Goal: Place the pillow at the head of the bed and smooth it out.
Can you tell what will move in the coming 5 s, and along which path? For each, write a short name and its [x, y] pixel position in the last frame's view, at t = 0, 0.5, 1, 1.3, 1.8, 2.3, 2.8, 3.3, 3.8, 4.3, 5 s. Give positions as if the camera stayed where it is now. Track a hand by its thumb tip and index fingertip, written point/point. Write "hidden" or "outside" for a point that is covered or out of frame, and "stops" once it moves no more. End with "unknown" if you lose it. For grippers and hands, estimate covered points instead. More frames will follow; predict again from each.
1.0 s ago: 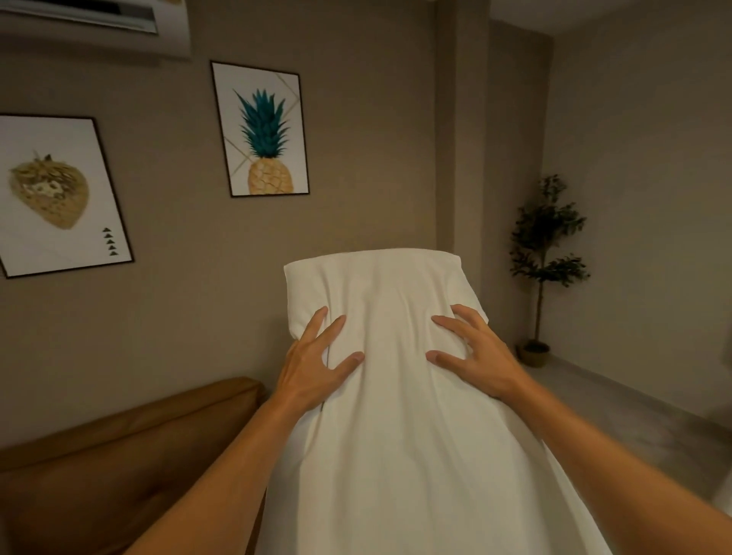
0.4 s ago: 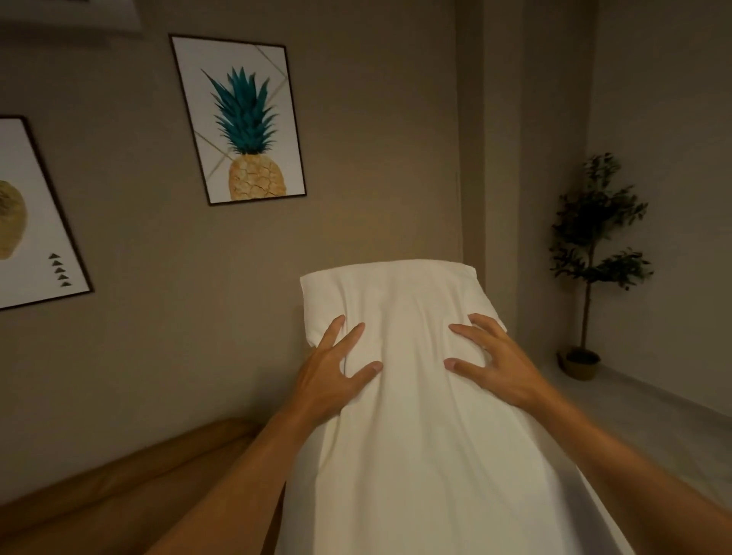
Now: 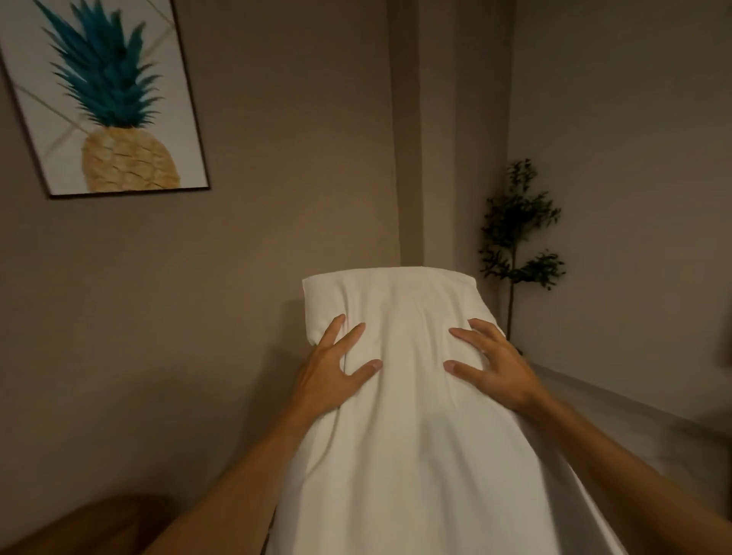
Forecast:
white pillow: [417, 414] [494, 341] [583, 290] [614, 284] [668, 263] outside outside outside outside outside outside
left hand: [379, 361]/[363, 322] [464, 291]/[460, 267] [559, 252]/[556, 234] [594, 246]/[594, 232] [653, 231]/[660, 218] outside outside outside outside outside outside
right hand: [448, 364]/[452, 331] [520, 299]/[531, 277] [612, 256]/[625, 240] [644, 253]/[659, 240] [701, 237]/[723, 225] outside outside outside outside outside outside

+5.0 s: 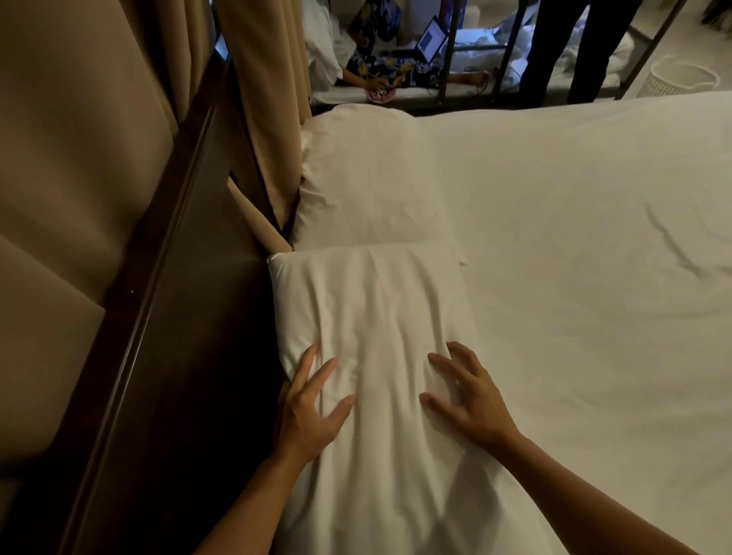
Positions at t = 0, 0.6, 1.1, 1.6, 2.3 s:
white pillow: [389, 412] [401, 434] [396, 421] stops
left hand: [353, 399]/[337, 364] [363, 420]/[346, 385] [336, 407]/[314, 372] [378, 346]/[367, 316] [378, 415]/[367, 378]
right hand: [424, 393]/[428, 356] [436, 418]/[440, 378] [460, 391]/[472, 355] [395, 345]/[398, 318] [405, 402]/[406, 368]

